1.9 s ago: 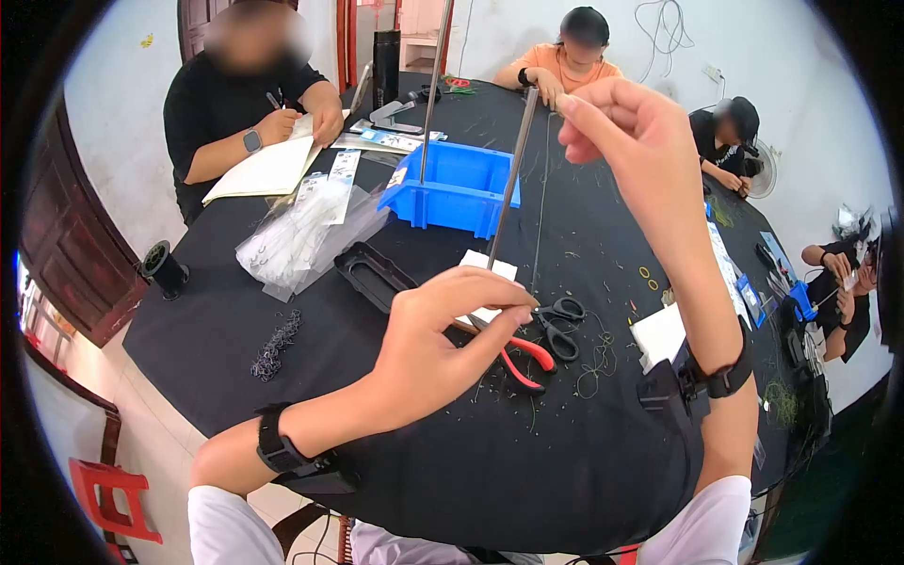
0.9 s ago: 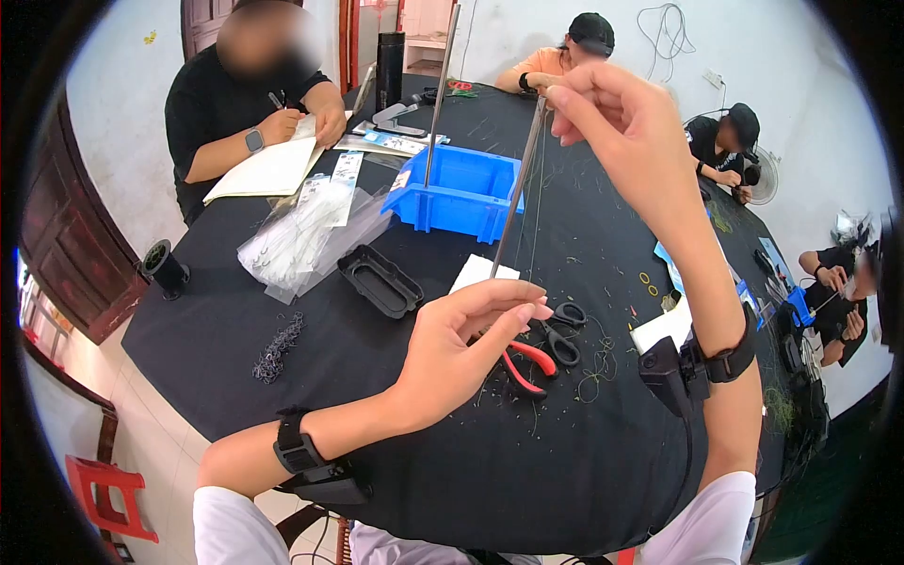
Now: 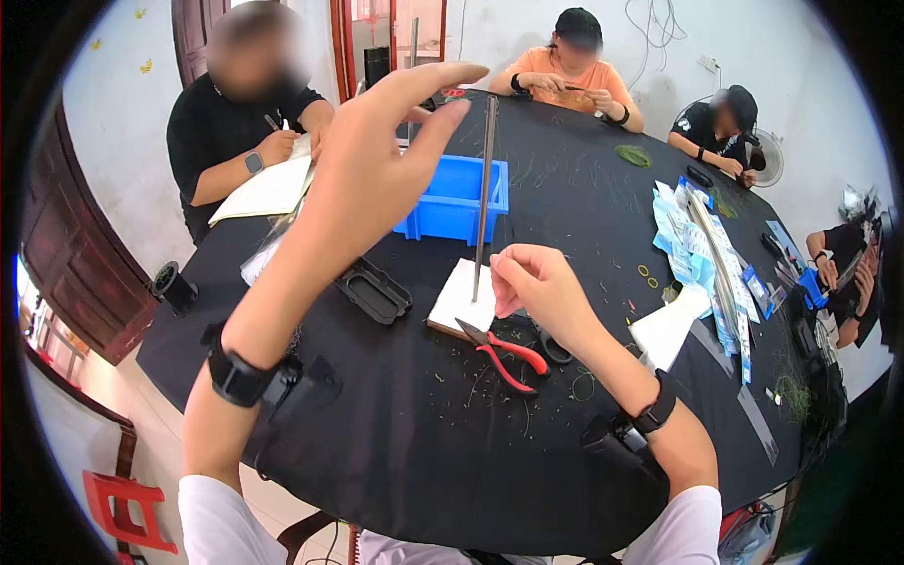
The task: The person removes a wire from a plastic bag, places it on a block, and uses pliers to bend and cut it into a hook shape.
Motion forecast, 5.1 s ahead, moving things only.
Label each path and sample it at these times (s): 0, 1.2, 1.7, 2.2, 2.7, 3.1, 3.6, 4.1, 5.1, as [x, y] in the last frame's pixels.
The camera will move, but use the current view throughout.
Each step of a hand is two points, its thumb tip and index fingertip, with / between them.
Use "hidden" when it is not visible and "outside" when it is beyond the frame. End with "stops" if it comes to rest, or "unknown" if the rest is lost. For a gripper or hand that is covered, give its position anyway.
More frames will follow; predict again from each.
long clear plastic bag: hidden hidden [430, 174] [429, 237] [439, 230] [366, 35] [393, 41] [399, 43] [479, 146]
left hand: [453, 105]/[475, 77] [497, 196]/[478, 197] [419, 141]/[428, 148] [413, 169]/[426, 185] [447, 334]/[443, 334] [450, 73]/[451, 100] [472, 69]/[471, 100] [475, 79]/[470, 103] [500, 230]/[499, 229]
right hand: [496, 258]/[492, 284] [482, 252]/[481, 287] [480, 266]/[464, 274] [448, 292]/[430, 285] [460, 274]/[445, 279] [462, 272]/[448, 289] [464, 269]/[451, 292] [465, 268]/[453, 293] [500, 251]/[495, 290]

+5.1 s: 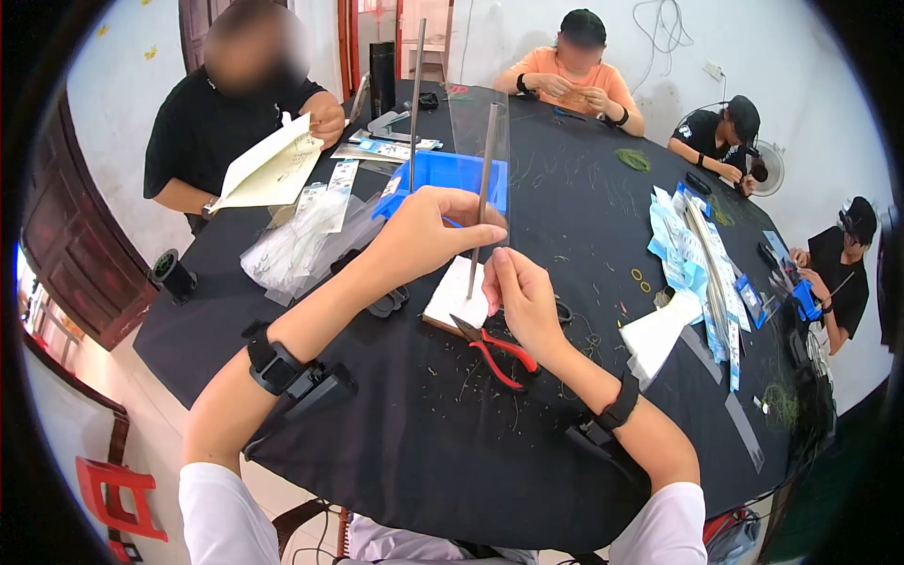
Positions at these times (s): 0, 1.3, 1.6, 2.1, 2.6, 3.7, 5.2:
long clear plastic bag: [480, 148] [496, 168] [495, 170] [490, 188] [493, 94] [382, 301] hidden
left hand: [497, 231]/[496, 230] [493, 239]/[500, 244] [494, 245]/[498, 251] [489, 282]/[491, 281] [488, 285]/[492, 283] [361, 289]/[372, 292] [415, 343]/[426, 348]
right hand: [496, 251]/[490, 288] [522, 200]/[516, 185] [501, 117]/[497, 98] [510, 112]/[502, 112] [557, 12]/[545, 6] [443, 399]/[433, 395] [537, 193]/[543, 186]

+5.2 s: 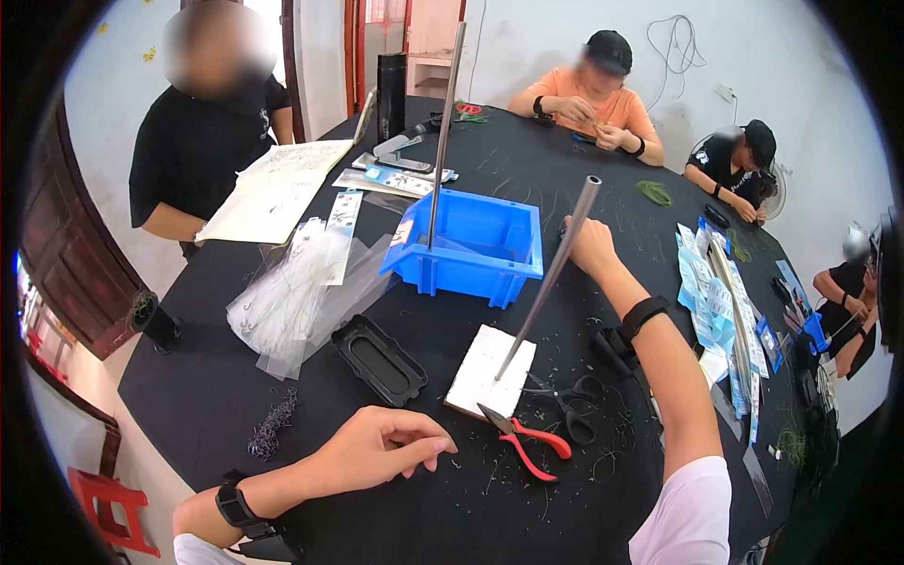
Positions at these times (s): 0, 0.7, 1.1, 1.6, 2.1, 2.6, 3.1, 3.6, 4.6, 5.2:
left hand: [441, 446]/[452, 447] [441, 452]/[452, 452] [442, 452]/[453, 454] [517, 480]/[535, 416] [513, 461]/[515, 454] [511, 462]/[524, 461] [467, 417]/[491, 431] [513, 460]/[521, 452] [504, 464]/[514, 468] [512, 464]/[523, 468]
right hand: [565, 239]/[572, 231] [561, 234]/[563, 237] [580, 238]/[585, 233] [568, 444]/[567, 435] [541, 465]/[542, 459] [543, 458]/[548, 453] [536, 477]/[539, 464] [537, 481]/[536, 472] [538, 460]/[530, 454] [521, 441]/[513, 424]

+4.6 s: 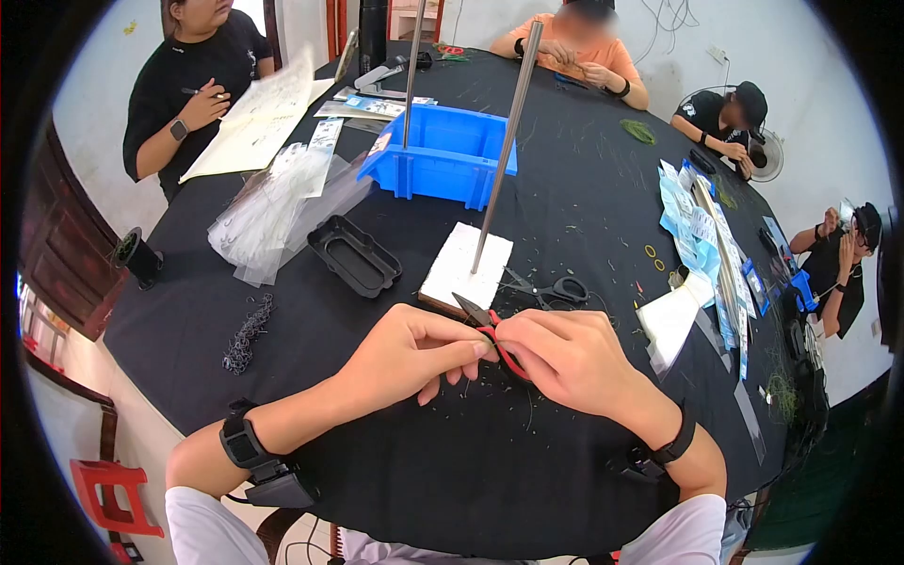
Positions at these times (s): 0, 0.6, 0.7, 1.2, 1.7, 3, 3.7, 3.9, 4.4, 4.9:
thin green line with hook: [493, 343] [504, 325] [508, 321] [528, 273] [430, 360] [451, 363] stops
red and black needle-nose pliers: [492, 325] [492, 325] [492, 325] [492, 325] [490, 325] [507, 320] [513, 315] [509, 317] [508, 324] [513, 329]
left hand: [481, 349]/[492, 357] [487, 332]/[500, 343] [486, 333]/[503, 345] [474, 313]/[494, 320] [436, 279]/[455, 287] [445, 302]/[459, 314] [441, 301]/[455, 305] [441, 302]/[454, 303] [440, 303]/[455, 303] [443, 308]/[455, 311]
right hand: [518, 347]/[508, 335] [499, 331]/[490, 309] [507, 305]/[500, 295] [579, 242]/[565, 237] [496, 370]/[501, 331] [508, 349]/[513, 322] [516, 345]/[518, 317] [514, 349]/[515, 318] [514, 355]/[517, 328] [503, 347]/[523, 338]

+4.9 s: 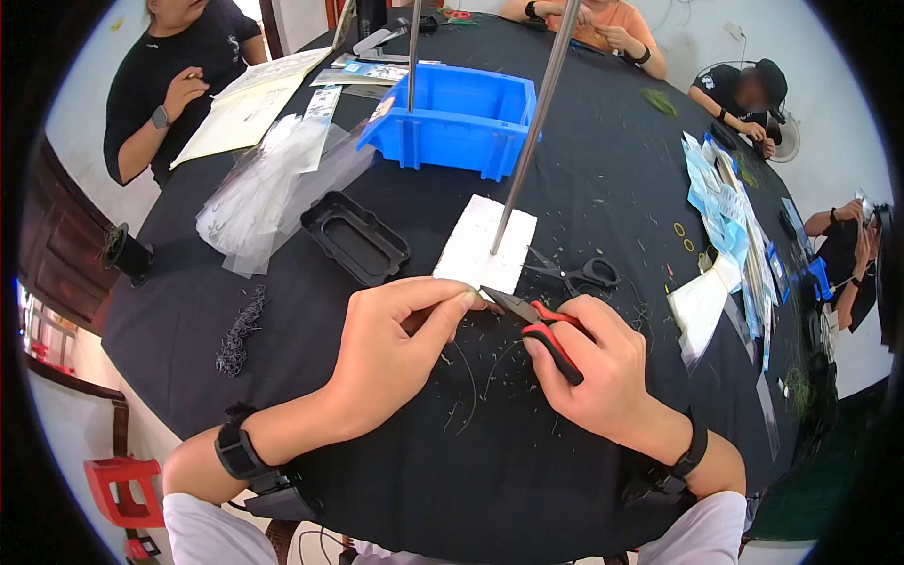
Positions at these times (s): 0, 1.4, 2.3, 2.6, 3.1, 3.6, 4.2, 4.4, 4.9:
thin green line with hook: [468, 367] [502, 406] [480, 373] [485, 380] [481, 377] [471, 386] [473, 386] [479, 392] [484, 407]
red and black needle-nose pliers: [540, 321] [543, 342] [527, 331] [528, 339] [520, 338] [524, 341] [524, 345] [520, 346] [528, 365]
left hand: [460, 301]/[474, 303] [496, 359]/[506, 362] [465, 309]/[474, 307] [470, 318]/[482, 316] [466, 319]/[471, 321] [473, 321]/[479, 333] [469, 327]/[474, 330] [463, 335]/[464, 331] [467, 343]/[483, 335]
right hand: [529, 345]/[553, 334] [541, 363]/[546, 344] [524, 367]/[522, 346] [527, 372]/[530, 377] [520, 372]/[519, 362] [526, 376]/[520, 372] [524, 376]/[523, 383] [520, 386]/[518, 386] [519, 405]/[533, 409]

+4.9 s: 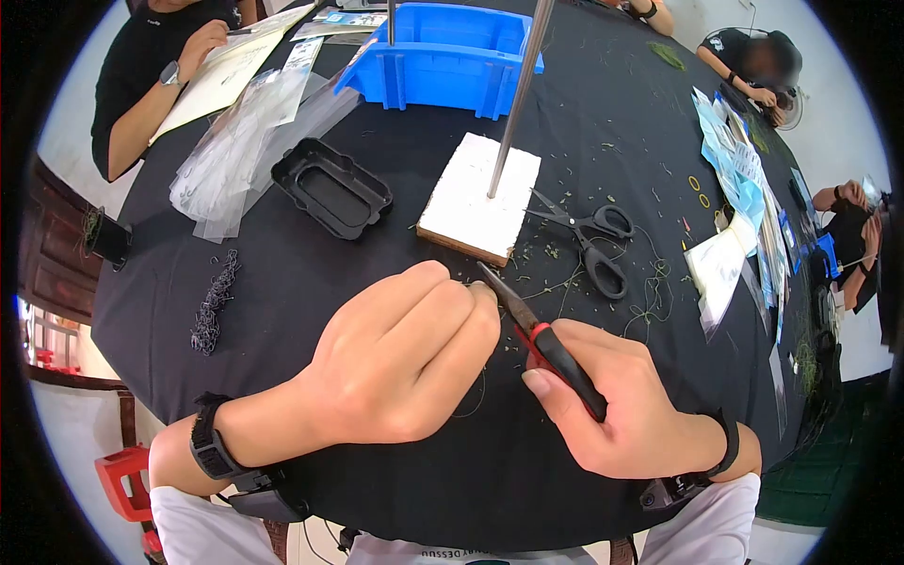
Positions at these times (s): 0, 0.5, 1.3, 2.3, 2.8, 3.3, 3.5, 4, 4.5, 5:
thin green line with hook: [482, 384] [471, 360] [450, 340] [463, 351] [454, 354] [453, 354] [463, 353] [456, 339] [474, 359] [484, 370]
red and black needle-nose pliers: [537, 332] [534, 314] [551, 278] [559, 294] [558, 290] [559, 288] [561, 284] [554, 298] [533, 315] [539, 326]
left hand: [460, 303]/[479, 293] [457, 285]/[460, 288] [441, 249]/[458, 264] [468, 270]/[479, 281] [465, 270]/[481, 278] [465, 270]/[477, 278] [468, 269]/[479, 277] [445, 250]/[461, 254] [452, 279]/[458, 275] [465, 293]/[475, 291]
right hand: [525, 381]/[541, 384] [533, 358]/[527, 352] [547, 321]/[554, 285] [535, 331]/[561, 311] [539, 328]/[565, 310] [538, 323]/[564, 309] [539, 318]/[571, 298] [554, 330]/[538, 326] [527, 359]/[510, 350] [526, 360]/[536, 374]

